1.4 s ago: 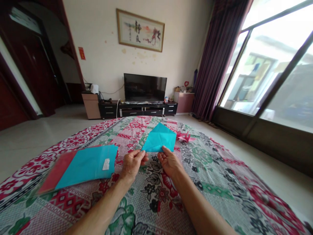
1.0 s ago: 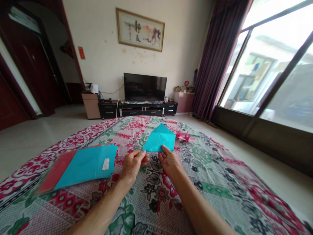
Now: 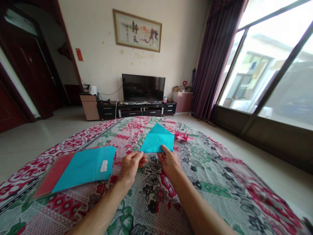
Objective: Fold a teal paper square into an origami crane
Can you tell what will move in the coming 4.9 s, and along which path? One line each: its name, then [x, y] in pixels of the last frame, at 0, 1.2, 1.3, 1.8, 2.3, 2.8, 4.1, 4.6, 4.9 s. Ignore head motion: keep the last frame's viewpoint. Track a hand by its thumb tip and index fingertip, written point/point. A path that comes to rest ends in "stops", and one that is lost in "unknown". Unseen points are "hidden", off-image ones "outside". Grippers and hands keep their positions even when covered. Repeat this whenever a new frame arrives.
folded teal origami paper: [158, 140] [157, 140] [158, 140] [158, 141] [156, 143] [154, 150] stops
left hand: [145, 152]/[145, 155] [143, 151]/[143, 155] [143, 151]/[143, 155] [142, 152]/[143, 155] [137, 154]/[138, 160] [135, 158]/[137, 161] [133, 159]/[134, 163] stops
right hand: [162, 144]/[166, 148] [165, 144]/[168, 145] [165, 144]/[168, 145] [165, 144]/[168, 146] [164, 147]/[165, 149] [164, 154]/[165, 153] [156, 157]/[158, 155] [154, 158]/[155, 156] [154, 158]/[154, 158]

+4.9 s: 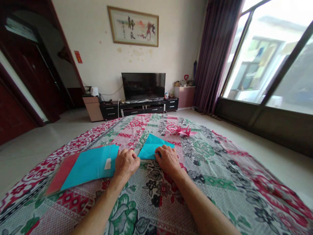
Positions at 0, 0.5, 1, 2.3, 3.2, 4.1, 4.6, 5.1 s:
left hand: [136, 157]/[135, 158] [136, 157]/[139, 157] [136, 158]/[142, 158] [134, 158]/[140, 158] [130, 156]/[136, 155] stops
right hand: [156, 154]/[156, 154] [156, 153]/[154, 154] [157, 154]/[152, 153] [148, 155]/[153, 152] [146, 155]/[153, 152] [146, 155]/[153, 152] [152, 155]/[155, 152] [165, 155]/[167, 155]

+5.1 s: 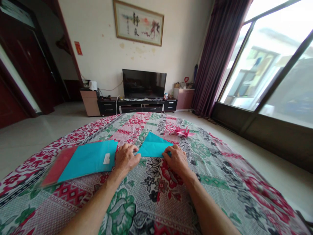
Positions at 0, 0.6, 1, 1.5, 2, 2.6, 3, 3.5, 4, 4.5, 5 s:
left hand: [137, 153]/[137, 151] [137, 153]/[137, 151] [135, 153]/[137, 151] [142, 152]/[137, 149] [131, 152]/[141, 146] [132, 153]/[143, 143] [134, 153]/[143, 149] [137, 153]/[144, 153] [137, 154]/[143, 147] [135, 157]/[143, 151] [135, 158]/[141, 155]
right hand: [164, 153]/[165, 153] [172, 148]/[168, 146] [153, 153]/[153, 154] [153, 153]/[154, 154] [154, 157]/[150, 154] [151, 156]/[152, 150] [159, 156]/[151, 149] [167, 151]/[164, 140] [169, 153]/[162, 151] [161, 164]/[160, 152] [166, 160]/[162, 157]

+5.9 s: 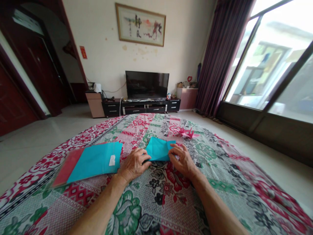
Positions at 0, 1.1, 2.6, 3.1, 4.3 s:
folded teal origami paper: [159, 149] [160, 151] [165, 137] [162, 138] [159, 140]
left hand: [151, 162]/[152, 160] [155, 158]/[150, 163] [148, 145]/[147, 142] [155, 151]/[154, 150] [153, 151]/[151, 152]
right hand: [171, 155]/[168, 157] [168, 151]/[171, 144] [171, 143]/[175, 140] [168, 144]/[171, 142] [165, 144]/[168, 144]

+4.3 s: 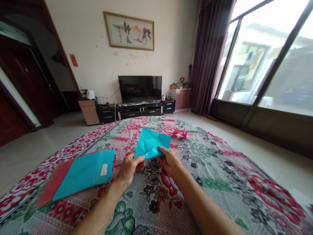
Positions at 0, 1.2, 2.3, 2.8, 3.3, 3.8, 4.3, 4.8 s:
folded teal origami paper: [152, 144] [152, 145] [157, 142] [158, 140] stops
left hand: [146, 156]/[144, 157] [147, 161]/[147, 159] [141, 152]/[148, 155] [149, 159]/[147, 163] [147, 158]/[145, 162] [145, 158]/[145, 160] [145, 158]/[145, 161] [145, 158]/[145, 158]
right hand: [159, 147]/[161, 147] [158, 147]/[161, 146] [163, 144]/[166, 141] [165, 143]/[168, 141] [165, 143]/[168, 141] [166, 143]/[170, 141] stops

